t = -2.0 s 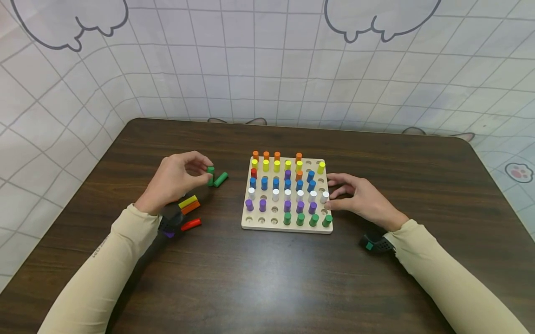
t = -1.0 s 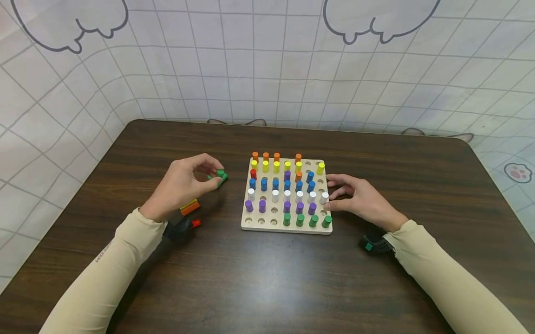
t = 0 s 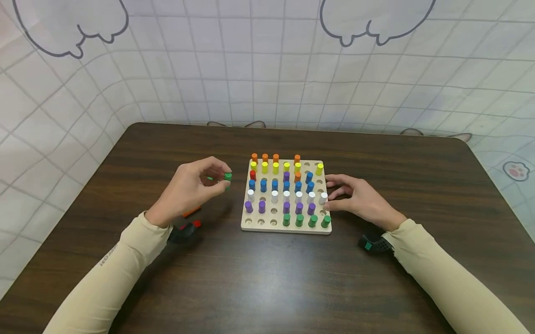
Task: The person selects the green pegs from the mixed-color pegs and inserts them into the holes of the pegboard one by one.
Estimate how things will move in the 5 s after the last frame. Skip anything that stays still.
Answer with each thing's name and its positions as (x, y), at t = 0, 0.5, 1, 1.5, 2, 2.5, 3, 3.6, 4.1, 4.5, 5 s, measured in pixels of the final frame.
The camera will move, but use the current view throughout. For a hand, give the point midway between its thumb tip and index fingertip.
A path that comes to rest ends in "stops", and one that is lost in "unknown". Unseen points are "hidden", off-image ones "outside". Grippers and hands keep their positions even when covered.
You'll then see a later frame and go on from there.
green peg: (228, 177) (239, 183) (251, 189) (259, 196) (267, 203) (271, 208) (274, 213) (274, 217) stops
left hand: (229, 178) (240, 184) (251, 191) (259, 198) (266, 205) (270, 209) (273, 213) (274, 217) stops

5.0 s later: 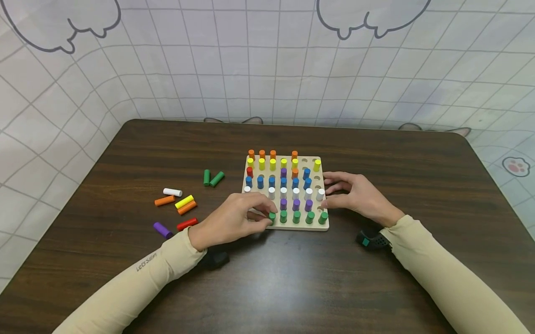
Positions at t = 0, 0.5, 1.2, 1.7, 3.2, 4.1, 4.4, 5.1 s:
left hand: (271, 217) (271, 216) (270, 213) (270, 213) (243, 176) (228, 164) (219, 159) (210, 166)

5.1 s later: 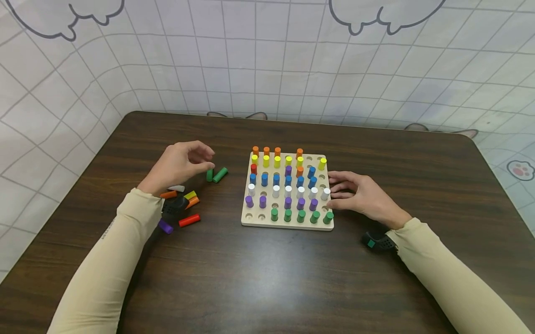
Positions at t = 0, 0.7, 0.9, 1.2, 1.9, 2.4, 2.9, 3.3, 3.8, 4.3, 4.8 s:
green peg: (209, 174) (211, 171) (211, 171) (211, 171) (210, 168) (211, 163) (217, 162) (225, 163) (232, 171) (240, 182) (248, 192)
left hand: (214, 162) (216, 167) (216, 168) (216, 169) (213, 166) (213, 164) (220, 163) (226, 165) (233, 172) (241, 183) (248, 194)

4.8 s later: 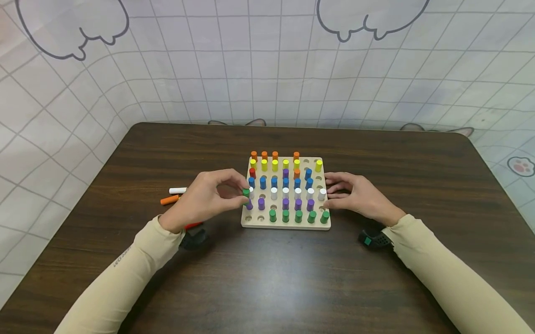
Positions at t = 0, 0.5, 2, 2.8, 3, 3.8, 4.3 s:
green peg: (246, 193) (253, 200) (260, 214) stops
left hand: (246, 196) (252, 201) (261, 214) (257, 208) (251, 198) (226, 163) (219, 166)

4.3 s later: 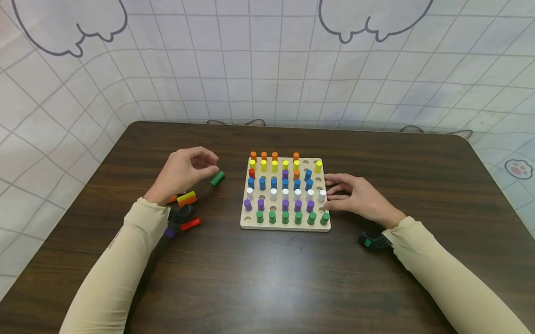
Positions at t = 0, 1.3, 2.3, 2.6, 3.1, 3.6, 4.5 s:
green peg: (217, 178) (219, 176) (221, 179) (222, 177) (225, 176) (230, 178) (239, 198)
left hand: (218, 167) (219, 178) (220, 179) (222, 177) (225, 176) (230, 179) (238, 198)

